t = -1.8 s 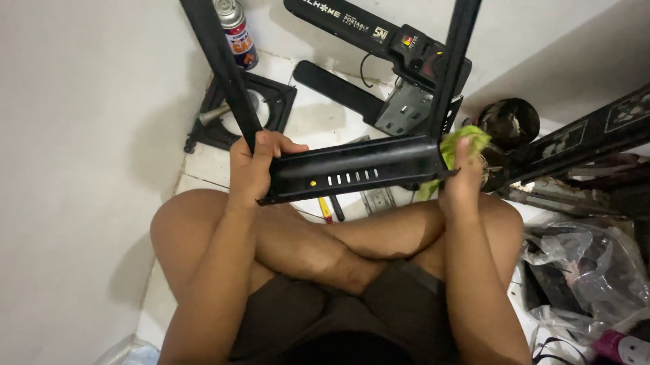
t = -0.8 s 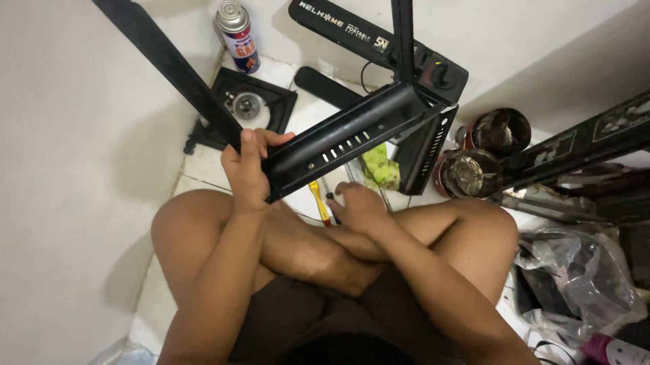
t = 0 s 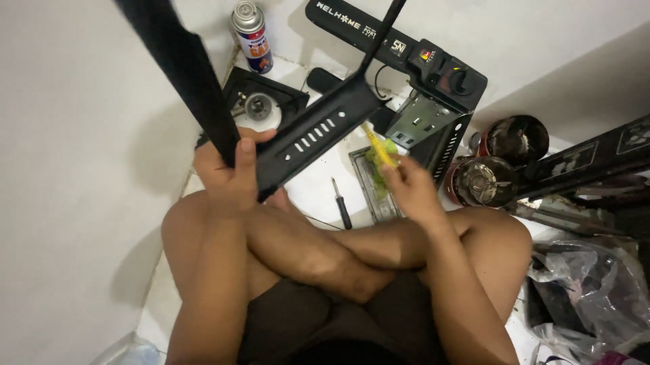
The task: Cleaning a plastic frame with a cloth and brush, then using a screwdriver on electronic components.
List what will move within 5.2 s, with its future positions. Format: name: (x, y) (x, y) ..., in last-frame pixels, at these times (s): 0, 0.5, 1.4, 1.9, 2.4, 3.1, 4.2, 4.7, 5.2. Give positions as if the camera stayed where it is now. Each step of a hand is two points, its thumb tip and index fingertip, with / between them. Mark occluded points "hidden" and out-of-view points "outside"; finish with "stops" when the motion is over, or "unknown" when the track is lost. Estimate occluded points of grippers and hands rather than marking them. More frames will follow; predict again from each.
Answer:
black vented stove frame: (310, 137) (311, 151) (296, 154) (267, 182) (172, 183) (195, 162) (200, 166) (183, 151) (213, 113)
yellow paintbrush: (380, 148) (386, 145) (455, 130) (471, 123) (482, 124) (465, 139) (467, 140) (469, 139) (484, 139)
left hand: (245, 135)/(268, 148) (281, 130)/(281, 152) (280, 150)/(264, 162) (238, 182)/(233, 178) (133, 145)/(130, 164) (164, 113)/(155, 133) (175, 116)/(169, 125) (134, 109)/(128, 116) (177, 105)/(174, 108)
right hand: (384, 170)/(386, 158) (396, 163)/(397, 152) (468, 160)/(467, 149) (470, 148)/(470, 143) (472, 146)/(473, 135) stops

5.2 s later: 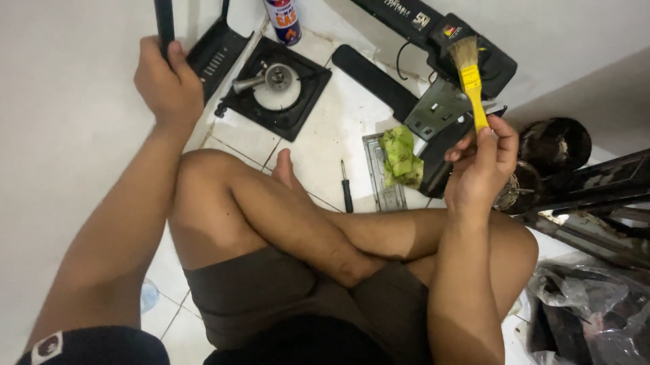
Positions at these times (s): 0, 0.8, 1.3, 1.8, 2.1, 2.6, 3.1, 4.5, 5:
black vented stove frame: (213, 59) hidden hidden hidden (235, 7) outside outside hidden (353, 49)
yellow paintbrush: (472, 85) (477, 85) (472, 91) (478, 97) (471, 136) (467, 146) (472, 144) (467, 140) (478, 142)
right hand: (488, 131)/(491, 120) (498, 135)/(504, 121) (503, 135)/(503, 121) (502, 136)/(503, 124) (561, 155)/(513, 145) (560, 151)/(507, 150) (563, 148)/(509, 148) (558, 144)/(510, 146) (571, 147)/(517, 150)

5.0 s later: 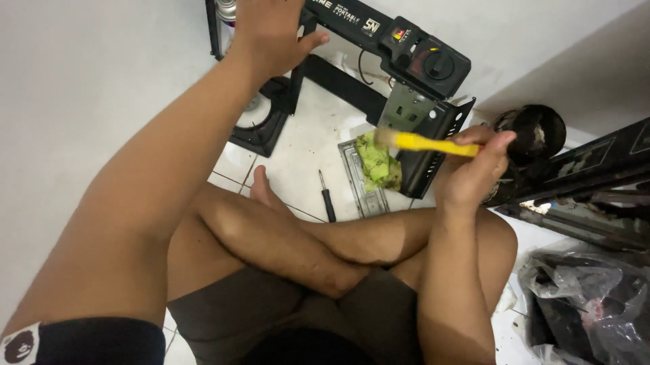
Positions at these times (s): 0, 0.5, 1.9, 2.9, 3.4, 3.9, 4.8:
black vented stove frame: (298, 66) (278, 8) outside (195, 6) outside (301, 48) (301, 48)
yellow paintbrush: (427, 144) (448, 154) (392, 168) hidden hidden hidden (351, 233)
black and silver stove body with knob: (407, 103) (407, 103) (361, 131) hidden hidden hidden (336, 188)
left hand: (324, 32)/outside (298, 69)/(272, 19) (263, 22)/(257, 7) (284, 30)/(285, 25) (273, 32)/(275, 36) (268, 33)/(261, 19) (265, 173)/(239, 123)
right hand: (512, 141)/(465, 148) (435, 123)/(456, 108) (367, 154)/(381, 140) unknown

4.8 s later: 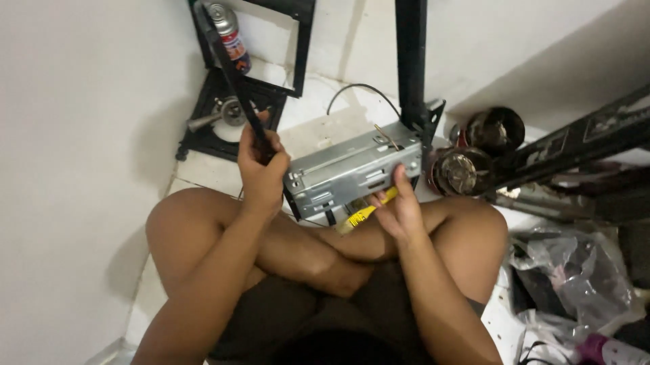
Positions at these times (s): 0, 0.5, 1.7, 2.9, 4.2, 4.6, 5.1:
yellow paintbrush: (367, 211) (377, 214) (371, 179) (370, 180) (385, 165) (348, 176) (348, 176)
black and silver stove body with knob: (353, 170) (352, 156) (343, 140) (346, 141) (330, 137) (323, 133) (310, 141)
black-handled screwdriver: (330, 216) (330, 216) (330, 216) (330, 216) (330, 216) (330, 216) (312, 205)
left hand: (289, 162)/(265, 117) (303, 172)/(278, 129) (314, 148)/(301, 94) (319, 149)/(297, 97) (333, 143)/(281, 96) (326, 141)/(289, 107) (309, 133)/(280, 112)
right hand: (407, 165)/(388, 173) (397, 165)/(387, 171) (393, 181)/(378, 185) (395, 175)/(390, 166) (370, 182)/(376, 170) (310, 216)/(319, 212) (311, 214)/(318, 205)

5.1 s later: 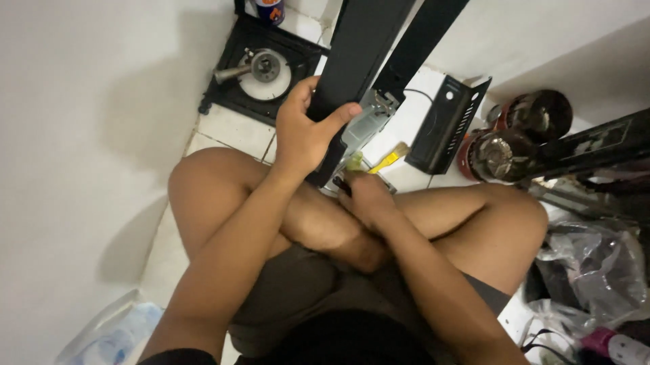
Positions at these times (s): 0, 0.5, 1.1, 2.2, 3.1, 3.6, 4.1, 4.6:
black and silver stove body with knob: (364, 120) (358, 127) (355, 116) (347, 123) (348, 125) (346, 126) (350, 129) (351, 127)
black-handled screwdriver: (341, 185) (356, 197) (372, 180) (363, 186) (356, 188) (356, 190) (351, 200) (357, 199)
left hand: (365, 110)/(334, 84) (334, 106)/(317, 93) (345, 112)/(325, 99) (339, 94)/(317, 93) (343, 94)/(314, 94) (341, 98)/(308, 100) (342, 98)/(312, 98) (342, 99)/(313, 100)
right hand: (341, 194)/(348, 185) (363, 208)/(359, 199) (376, 188)/(375, 174) (364, 192)/(363, 178) (365, 187)/(354, 193) (350, 201)/(352, 180) (343, 198)/(345, 183) (348, 199)/(348, 188)

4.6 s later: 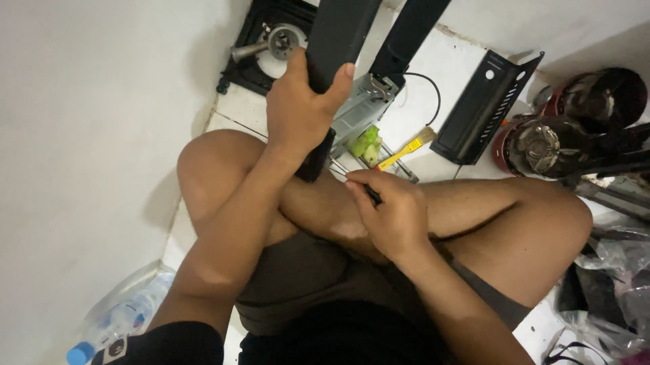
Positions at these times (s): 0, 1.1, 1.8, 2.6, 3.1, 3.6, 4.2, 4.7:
black-handled screwdriver: (364, 188) (369, 177) (367, 181) (370, 177) (368, 174) (371, 172) (367, 177) (365, 176)
left hand: (350, 74)/(319, 75) (353, 80)/(317, 78) (353, 121)/(307, 83) (353, 118)/(306, 86) (354, 113)/(307, 85) (358, 117)/(308, 85) (361, 116)/(310, 86) (346, 118)/(312, 100)
right hand: (353, 187)/(354, 176) (357, 181)/(358, 163) (356, 185)/(355, 167) (359, 177)/(353, 168) (359, 177)/(358, 157) (363, 176)/(361, 153) (357, 181)/(349, 169) (354, 182)/(356, 163)

